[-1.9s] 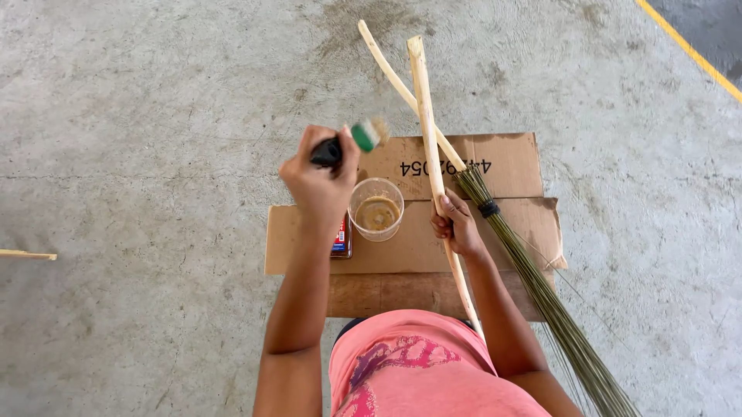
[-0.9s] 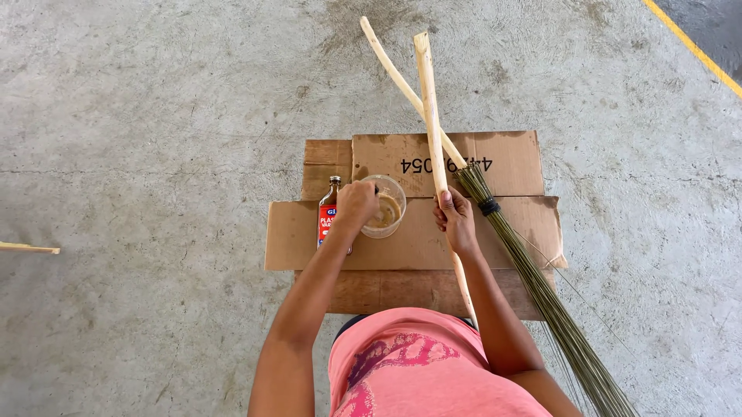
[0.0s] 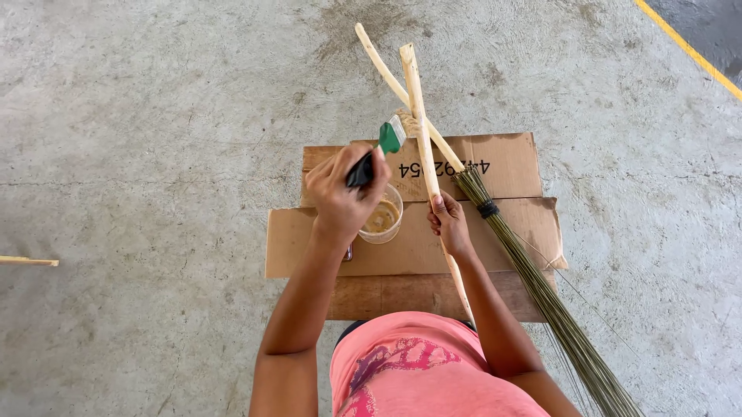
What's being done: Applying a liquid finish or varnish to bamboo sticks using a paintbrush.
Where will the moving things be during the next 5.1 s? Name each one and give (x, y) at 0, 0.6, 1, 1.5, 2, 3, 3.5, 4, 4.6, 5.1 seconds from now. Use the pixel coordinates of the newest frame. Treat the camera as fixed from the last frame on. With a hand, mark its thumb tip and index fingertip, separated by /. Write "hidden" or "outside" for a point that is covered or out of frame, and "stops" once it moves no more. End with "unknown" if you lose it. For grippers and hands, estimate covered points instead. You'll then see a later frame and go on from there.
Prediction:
green and black paintbrush: (384, 145) (403, 170) (368, 157) (362, 161) (365, 162) (364, 181) (340, 186) (336, 186) (318, 176) (319, 152)
long pale wooden stick: (431, 182) (430, 180) (438, 181) (424, 188) (420, 190) (414, 196) (413, 198) stops
left hand: (382, 154)/(374, 161) (398, 174)/(390, 184) (347, 157)/(343, 162) (347, 155)/(346, 163) (353, 156)/(350, 165) (352, 186)/(350, 190) (327, 189)/(325, 194) (329, 196)/(324, 196) (304, 187)/(307, 192) (305, 157)/(306, 161)
right hand: (437, 194)/(430, 210) (436, 194)/(427, 208) (451, 185)/(433, 202) (438, 188)/(427, 197) (424, 199)/(418, 200) (421, 196)/(413, 210) stops

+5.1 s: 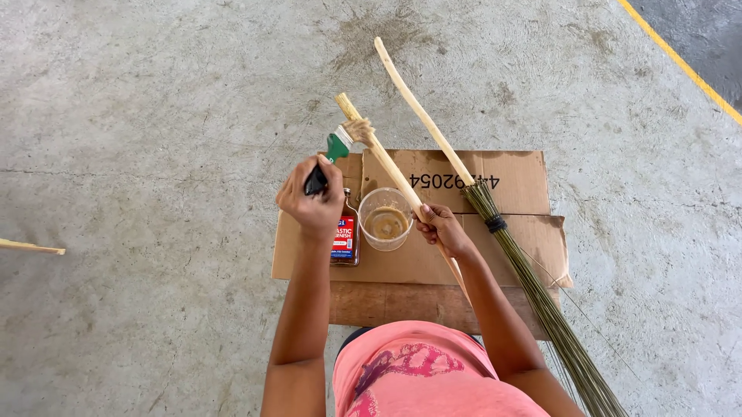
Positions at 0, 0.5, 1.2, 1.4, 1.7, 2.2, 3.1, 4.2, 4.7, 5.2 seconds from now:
green and black paintbrush: (334, 152) (358, 190) (348, 183) (387, 193) (414, 203) (406, 212) (372, 217) (341, 171) (350, 137) (365, 137)
long pale wooden stick: (415, 203) (417, 202) (443, 192) (428, 197) (439, 201) (423, 207) (462, 197) (427, 187) (419, 187) (418, 186)
left hand: (320, 155)/(320, 160) (339, 188)/(337, 194) (352, 204)/(348, 194) (400, 202)/(390, 194) (421, 219)/(418, 212) (436, 231)/(416, 222) (370, 203)/(367, 205) (336, 182)/(333, 176) (325, 125)/(327, 130) (349, 129)/(343, 130)
right hand: (425, 205)/(415, 219) (427, 204)/(418, 218) (441, 195)/(434, 200) (428, 205)/(422, 207) (429, 197)/(434, 192) (466, 209)/(468, 201) (473, 222)/(466, 242) (441, 250)/(431, 247) (435, 256)/(429, 255) (434, 257)/(429, 257)

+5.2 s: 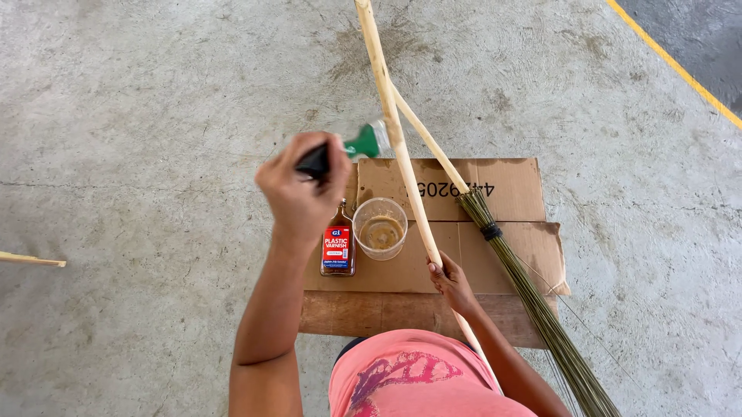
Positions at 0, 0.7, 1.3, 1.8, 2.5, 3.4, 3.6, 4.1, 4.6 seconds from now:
green and black paintbrush: (351, 147) (359, 144) (355, 135) (304, 125) (308, 170) (313, 141) (355, 177) (365, 176) (361, 172)
long pale wooden stick: (413, 191) (409, 190) (417, 188) (400, 188) (396, 194) (406, 188) (406, 187) (409, 189) (412, 190)
left hand: (335, 140)/(329, 141) (357, 141)/(351, 150) (368, 146)/(349, 133) (307, 110)/(300, 120) (312, 166)/(295, 166) (332, 152)/(323, 156) (355, 175)/(343, 174) (365, 174)/(356, 174) (357, 166)/(347, 167)
right hand: (430, 263)/(425, 262) (426, 260)/(435, 268) (440, 251)/(426, 254) (431, 250)/(418, 248) (430, 241)/(424, 256) (433, 232)/(419, 245) (432, 233)/(416, 243) (432, 231)/(416, 243) (425, 238)/(425, 240)

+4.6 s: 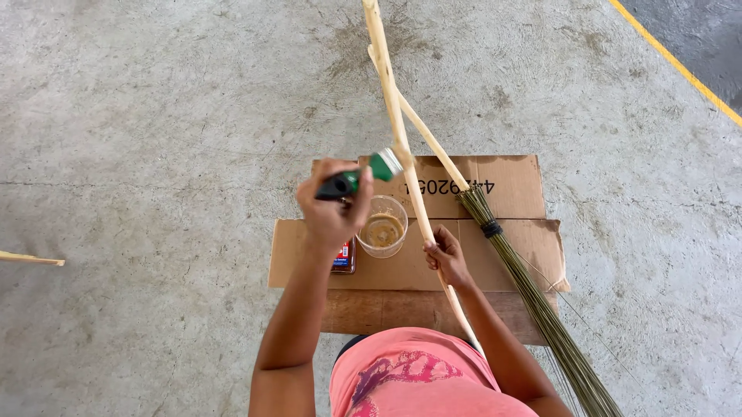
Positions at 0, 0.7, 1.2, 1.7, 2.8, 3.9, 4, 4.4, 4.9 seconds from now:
green and black paintbrush: (366, 174) (373, 169) (366, 169) (344, 150) (339, 151) (334, 183) (360, 205) (386, 216) (360, 201)
left hand: (363, 168)/(353, 169) (377, 167)/(367, 170) (364, 160)/(357, 166) (349, 151)/(339, 155) (342, 149)/(332, 152) (334, 179)/(324, 185) (368, 196)/(362, 201) (384, 221)/(380, 217) (360, 204)/(354, 204)
right hand: (428, 239)/(428, 241) (430, 236)/(420, 247) (431, 235)/(422, 247) (432, 234)/(421, 247) (434, 230)/(425, 243) (440, 223)/(435, 236) (443, 221)/(440, 236) (444, 222)/(441, 236) (440, 227)/(438, 231)

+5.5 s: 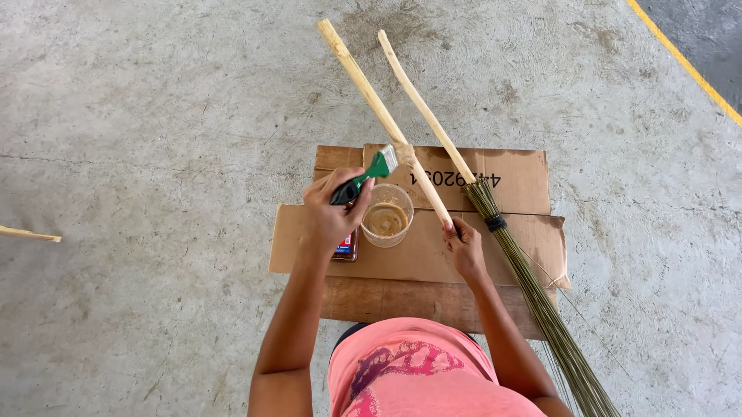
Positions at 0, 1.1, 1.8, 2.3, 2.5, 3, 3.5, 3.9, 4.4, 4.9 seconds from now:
green and black paintbrush: (369, 175) (361, 169) (347, 152) (356, 156) (381, 195) (389, 197) (386, 201) (363, 174) (376, 162) (381, 152)
long pale wooden stick: (425, 183) (419, 176) (423, 163) (422, 163) (420, 165) (419, 165) (419, 167) (433, 161) (425, 162) (426, 162)
left hand: (372, 182)/(366, 174) (361, 179)/(349, 174) (343, 171)/(333, 161) (362, 172)/(352, 168) (378, 199)/(370, 195) (385, 205)/(377, 199) (379, 212)/(373, 207) (361, 185)/(353, 181) (386, 182)/(379, 181) (390, 172)/(381, 170)
right hand: (447, 221)/(444, 234) (438, 217)/(441, 219) (446, 203)/(446, 220) (447, 207)/(437, 223) (445, 207)/(435, 223) (444, 206)/(436, 213) (440, 204)/(435, 213) (452, 199)/(443, 214) (444, 199)/(441, 215) (446, 199)/(436, 214)

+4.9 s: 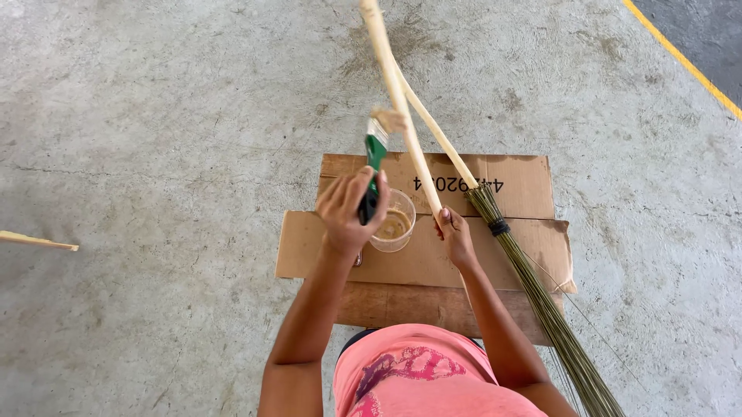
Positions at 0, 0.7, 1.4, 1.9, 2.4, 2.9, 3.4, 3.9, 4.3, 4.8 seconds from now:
green and black paintbrush: (374, 161) (380, 146) (386, 185) (390, 180) (368, 149) (399, 161) (409, 185) (364, 156) (384, 169) (382, 184)
long pale wooden stick: (423, 171) (432, 173) (428, 174) (423, 174) (422, 174) (419, 177) (422, 181) (421, 179) (416, 183) (413, 186)
left hand: (384, 180)/(375, 178) (392, 167)/(385, 170) (382, 188)/(377, 190) (389, 178)/(381, 179) (372, 151)/(363, 154) (410, 164)/(399, 168) (416, 188)/(405, 186) (372, 165)/(364, 165) (389, 177)/(380, 180) (385, 191)/(377, 192)
right hand: (444, 207)/(435, 222) (451, 209)/(434, 222) (450, 210)/(435, 225) (441, 213)/(428, 227) (443, 213)/(429, 227) (428, 222)/(421, 216) (433, 228)/(427, 227) (432, 226)/(430, 231) (435, 220)/(430, 222) (436, 218)/(427, 228)

